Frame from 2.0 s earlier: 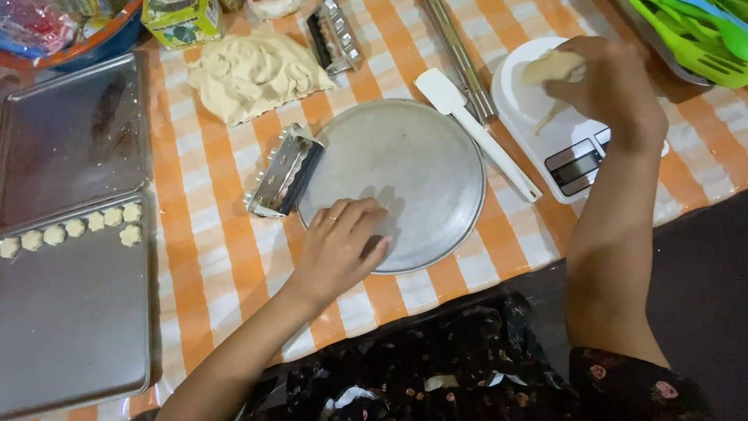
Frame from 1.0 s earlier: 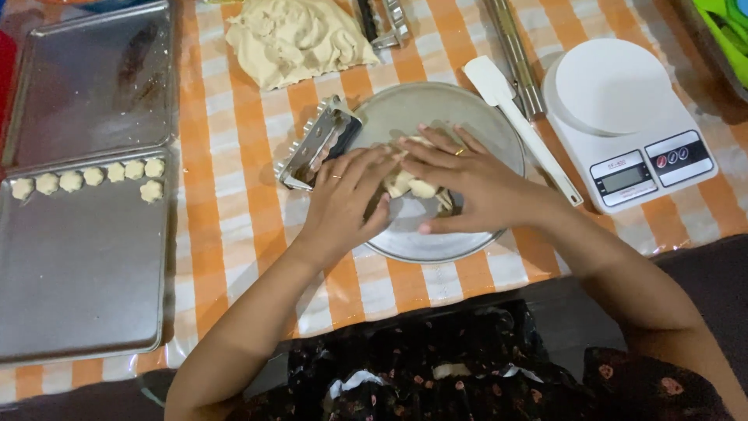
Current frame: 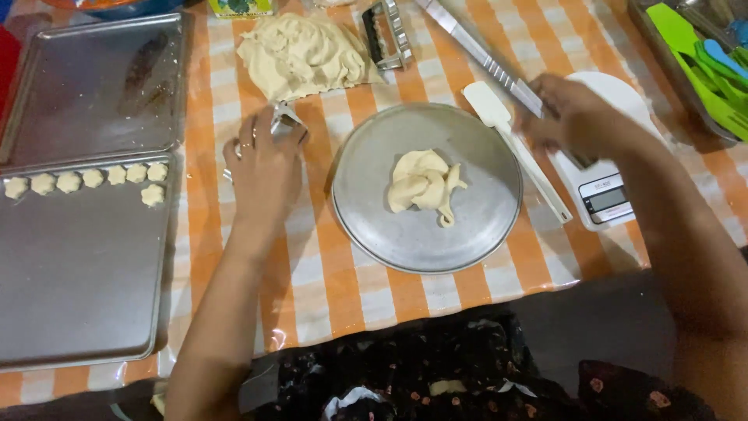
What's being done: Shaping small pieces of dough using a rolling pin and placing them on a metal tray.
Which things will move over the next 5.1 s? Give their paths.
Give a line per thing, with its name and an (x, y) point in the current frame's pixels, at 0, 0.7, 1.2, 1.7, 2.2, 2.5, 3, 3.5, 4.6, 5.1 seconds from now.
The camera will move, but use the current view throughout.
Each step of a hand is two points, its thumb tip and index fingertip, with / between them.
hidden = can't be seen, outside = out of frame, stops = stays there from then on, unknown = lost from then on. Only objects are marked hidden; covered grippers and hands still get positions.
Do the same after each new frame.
steel rolling pin: (503, 75) (427, 173) (432, 205) (439, 220) (452, 238) (433, 220) (432, 188) (427, 169) (432, 200) (444, 229)
metal multi-flower cookie cutter with black handle: (271, 134) (269, 152) stops
left hand: (285, 154)/(303, 130) (387, 173)/(361, 180) (396, 267)/(365, 197) (398, 292)/(366, 217) (401, 289)/(380, 242) (395, 240)/(366, 211) (370, 168)/(359, 168) (368, 125)/(370, 126) (387, 211)/(377, 167) (407, 280)/(374, 228)
right hand: (522, 130)/(522, 116) (472, 165)/(498, 185) (475, 225)/(461, 194) (463, 285)/(470, 215) (465, 285)/(487, 227) (480, 207)/(493, 206) (480, 164)/(475, 144) (484, 122)/(488, 139) (456, 209)/(462, 184) (458, 268)/(469, 220)

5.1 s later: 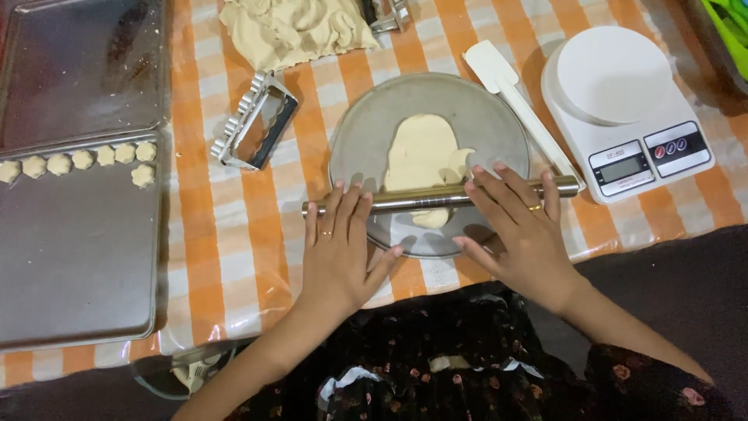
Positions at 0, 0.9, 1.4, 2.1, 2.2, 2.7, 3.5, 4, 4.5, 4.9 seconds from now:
steel rolling pin: (442, 196) (434, 223) (429, 199) (429, 185) (429, 182) (428, 151) (436, 161) (430, 140) (428, 119) (424, 103)
left hand: (401, 250)/(367, 197) (389, 245)/(371, 198) (399, 225)/(360, 167) (392, 197)/(360, 167) (391, 195)/(356, 166) (388, 150)/(351, 138) (413, 139)/(368, 120) (397, 165)/(370, 114) (393, 111)/(359, 114) (373, 83)/(360, 87)
right hand: (456, 238)/(467, 186) (475, 227)/(469, 188) (457, 202)/(488, 147) (473, 193)/(496, 178) (476, 185)/(504, 179) (485, 119)/(510, 157) (465, 189)/(476, 154) (467, 152)/(488, 123) (475, 90)/(502, 125) (489, 73)/(513, 86)

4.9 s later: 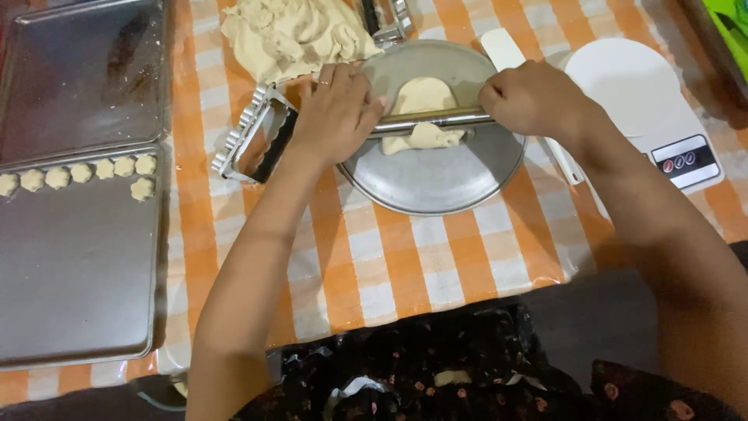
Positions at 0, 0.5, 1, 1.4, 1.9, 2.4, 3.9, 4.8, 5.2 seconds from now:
small piece of pale dough: (424, 113) (424, 113) (424, 113) (424, 113) (424, 113) (424, 113) (424, 113) (429, 123) (405, 162)
steel rolling pin: (428, 120) (427, 105) (426, 92) (425, 118) (431, 152) (432, 174) (431, 184) (578, 185) (526, 189)
round metal plate: (429, 127) (429, 127) (429, 127) (429, 127) (429, 127) (429, 127) (429, 127) (434, 129) (417, 177)
left hand: (377, 100)/(363, 104) (365, 84)/(357, 81) (362, 60)/(355, 71) (374, 105)/(370, 76) (381, 182)/(374, 135) (383, 235)/(376, 182) (389, 246)/(368, 184) (406, 108)/(395, 78) (386, 163)/(398, 108)
right hand: (493, 90)/(518, 104) (489, 70)/(497, 88) (483, 40)/(495, 56) (475, 96)/(485, 87) (477, 156)/(470, 130) (492, 194)/(476, 173) (489, 199)/(479, 172) (643, 212)/(657, 197) (629, 176)/(614, 173)

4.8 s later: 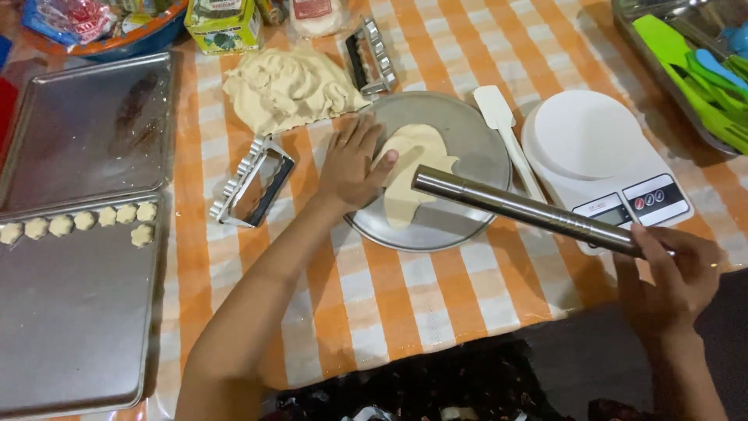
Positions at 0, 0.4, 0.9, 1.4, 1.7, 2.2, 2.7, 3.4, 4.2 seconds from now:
small piece of pale dough: (414, 167) (393, 203) (371, 203) stops
steel rolling pin: (559, 220) (510, 225) (400, 173) (388, 176) (394, 197) (403, 209) (410, 224) (415, 237) (392, 182)
round metal plate: (421, 171) (407, 215) (391, 205) stops
left hand: (394, 152)/(384, 125) (377, 203)/(387, 152) (308, 162)/(312, 187) (341, 226)/(309, 196) (367, 290)/(312, 211) (373, 305)/(314, 228) (367, 306)/(327, 237) (373, 300)/(330, 268) (357, 229)/(334, 217)
right hand: (621, 245)/(632, 230) (603, 211)/(589, 209) (482, 170)/(475, 152) (443, 192)/(441, 151) (447, 260)/(445, 168) (451, 274)/(456, 193) (453, 272)/(458, 209) (454, 268)/(462, 234) (437, 164)/(436, 132)

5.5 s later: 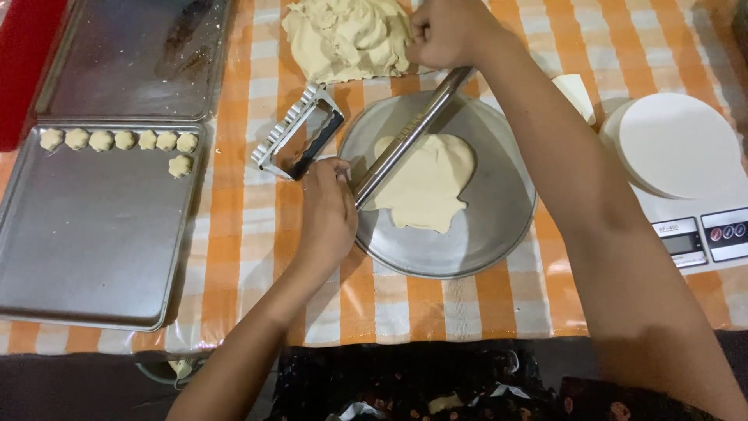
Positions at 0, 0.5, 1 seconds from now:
steel rolling pin: (409, 138) (397, 129) (396, 131)
left hand: (338, 184)/(347, 168) (328, 179)/(337, 168) (329, 159)/(327, 149)
right hand: (419, 55)/(436, 50) outside/(416, 13) unknown

